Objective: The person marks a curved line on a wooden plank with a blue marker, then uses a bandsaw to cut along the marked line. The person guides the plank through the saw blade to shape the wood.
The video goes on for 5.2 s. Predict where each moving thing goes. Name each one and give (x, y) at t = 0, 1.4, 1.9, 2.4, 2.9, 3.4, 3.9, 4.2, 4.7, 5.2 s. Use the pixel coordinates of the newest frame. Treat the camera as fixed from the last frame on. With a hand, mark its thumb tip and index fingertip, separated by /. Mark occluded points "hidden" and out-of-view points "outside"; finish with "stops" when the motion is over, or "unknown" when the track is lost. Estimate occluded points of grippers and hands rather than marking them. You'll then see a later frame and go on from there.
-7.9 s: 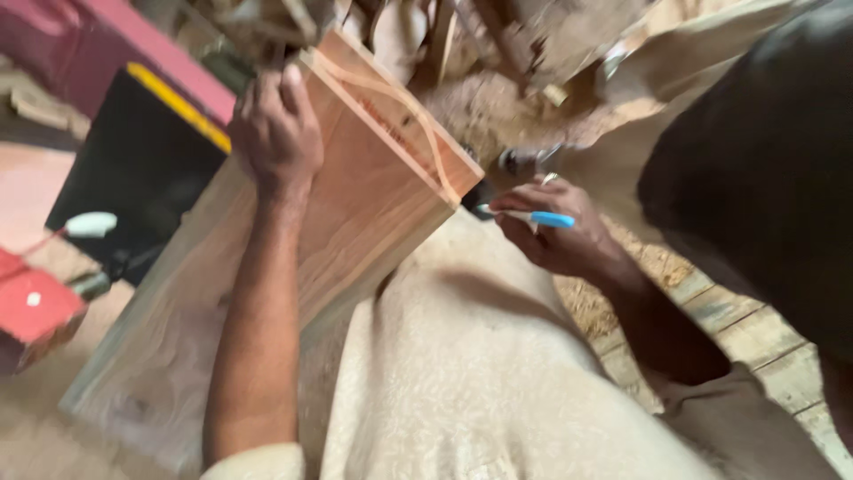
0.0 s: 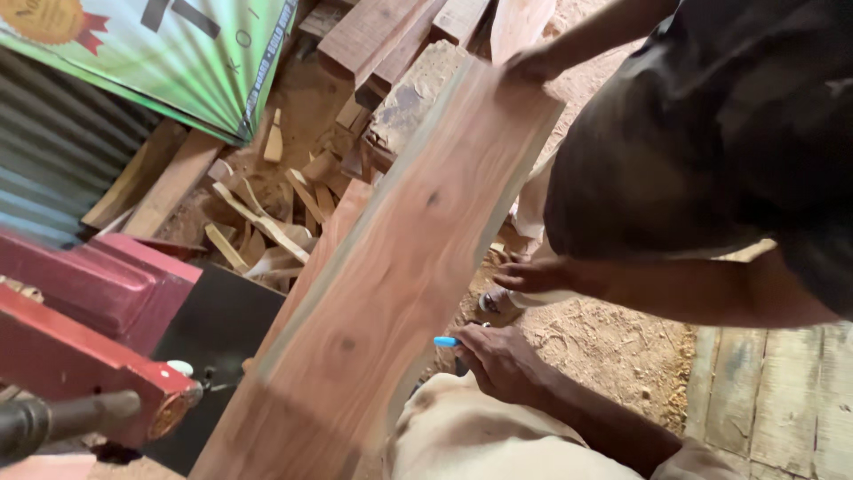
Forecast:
blue and white marker: (453, 343) (526, 389) (523, 368) (514, 386) (511, 395) (507, 405) (541, 316) hidden hidden hidden
blue marker cap: (444, 341) hidden (457, 391) (479, 395) (479, 404) (483, 409) (536, 346) hidden hidden hidden
reddish wooden plank with dark central knot: (317, 260) (317, 260) (317, 260) (317, 260) (317, 260) (317, 260) (317, 260) (317, 260) (314, 378) (314, 381)
right hand: (461, 351)/(457, 339) (534, 402)/(525, 382) (565, 363)/(557, 352) (561, 378)/(551, 368) (555, 389)/(545, 378) (560, 400)/(555, 389) (535, 331)/(530, 314) (595, 435)/(590, 424) (612, 456)/(604, 448) (604, 443)/(594, 435)

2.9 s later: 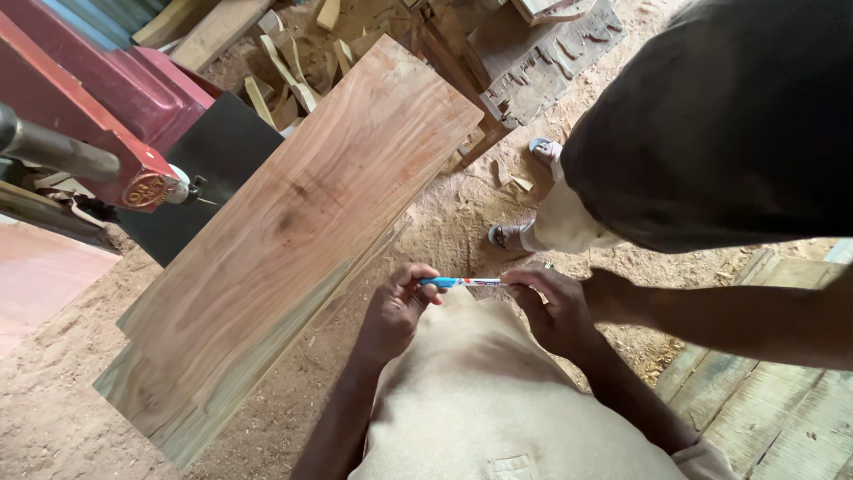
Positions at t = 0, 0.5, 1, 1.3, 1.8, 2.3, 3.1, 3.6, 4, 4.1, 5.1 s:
blue and white marker: (469, 283) (463, 290) (534, 235) hidden hidden hidden hidden hidden hidden hidden hidden
blue marker cap: (437, 283) (439, 289) (519, 262) hidden hidden hidden hidden hidden hidden hidden hidden
reddish wooden plank with dark central knot: (296, 220) (296, 220) (296, 220) (296, 220) (301, 225) (300, 227) (307, 228) (299, 227) (305, 230) (305, 233) (349, 204)
left hand: (433, 289)/(437, 280) (434, 296)/(443, 286) (437, 286)/(442, 263) (227, 304)/(200, 307) (166, 373)/(181, 388) (164, 375)/(178, 387) (176, 369)/(192, 380) (164, 362)/(186, 378) unknown
right hand: (513, 288)/(507, 276) (514, 299)/(512, 287) (523, 247)/(525, 231) (551, 370)/(550, 360) (559, 391)/(556, 384) (556, 378)/(551, 371) (503, 145)/(517, 136) (450, 145)/(457, 145) (453, 146)/(457, 146) (455, 145)/(459, 146) (504, 107)/(497, 110)

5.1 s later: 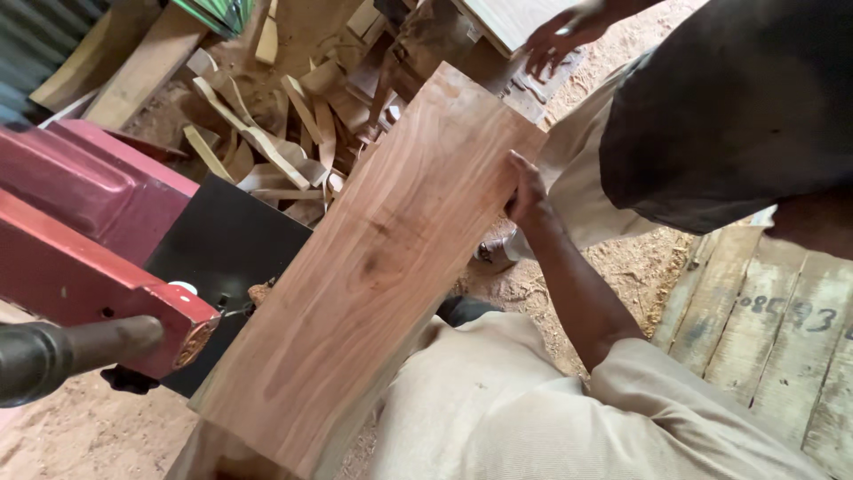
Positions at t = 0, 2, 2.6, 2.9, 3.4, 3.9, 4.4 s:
wooden plank with pale greenish end: hidden (318, 316) (299, 360) (301, 345) (315, 326) (330, 306) (278, 438)
left hand: (195, 437)/(206, 456) (240, 384)/(193, 419) (308, 397)/(259, 413) (314, 391)/(263, 405) unknown
right hand: (510, 149)/(499, 151) (512, 290)/(503, 284) (512, 294)/(502, 292) (508, 282)/(501, 282) (474, 219)/(502, 203) (432, 195)/(434, 184) (418, 248)/(421, 251)

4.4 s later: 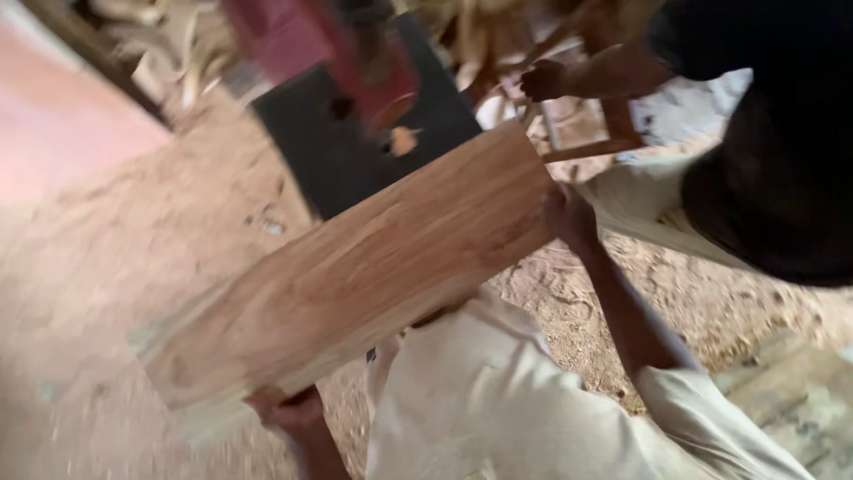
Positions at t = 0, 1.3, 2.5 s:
wooden plank with pale greenish end: (353, 277) (274, 325) (305, 297)
left hand: (241, 400)/(249, 357) (151, 452)/(159, 403) (160, 440)/(174, 407)
right hand: (549, 183)/(544, 190) (431, 102)/(431, 64) (388, 300)/(373, 254)

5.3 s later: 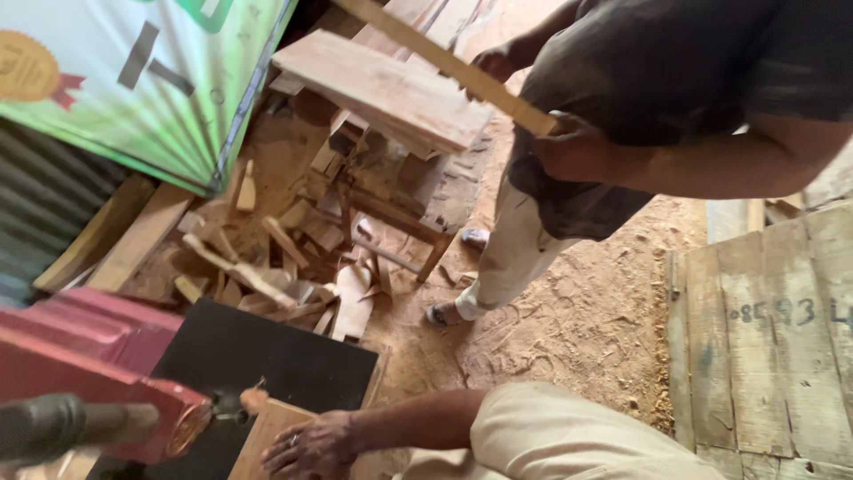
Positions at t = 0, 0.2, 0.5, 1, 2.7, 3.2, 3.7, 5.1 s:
wooden plank with pale greenish end: (273, 447) outside outside outside (316, 452) (346, 407) outside outside
right hand: outside outside outside outside (411, 353)/(407, 318) (417, 325)/(412, 304) (397, 399)/(384, 374) outside

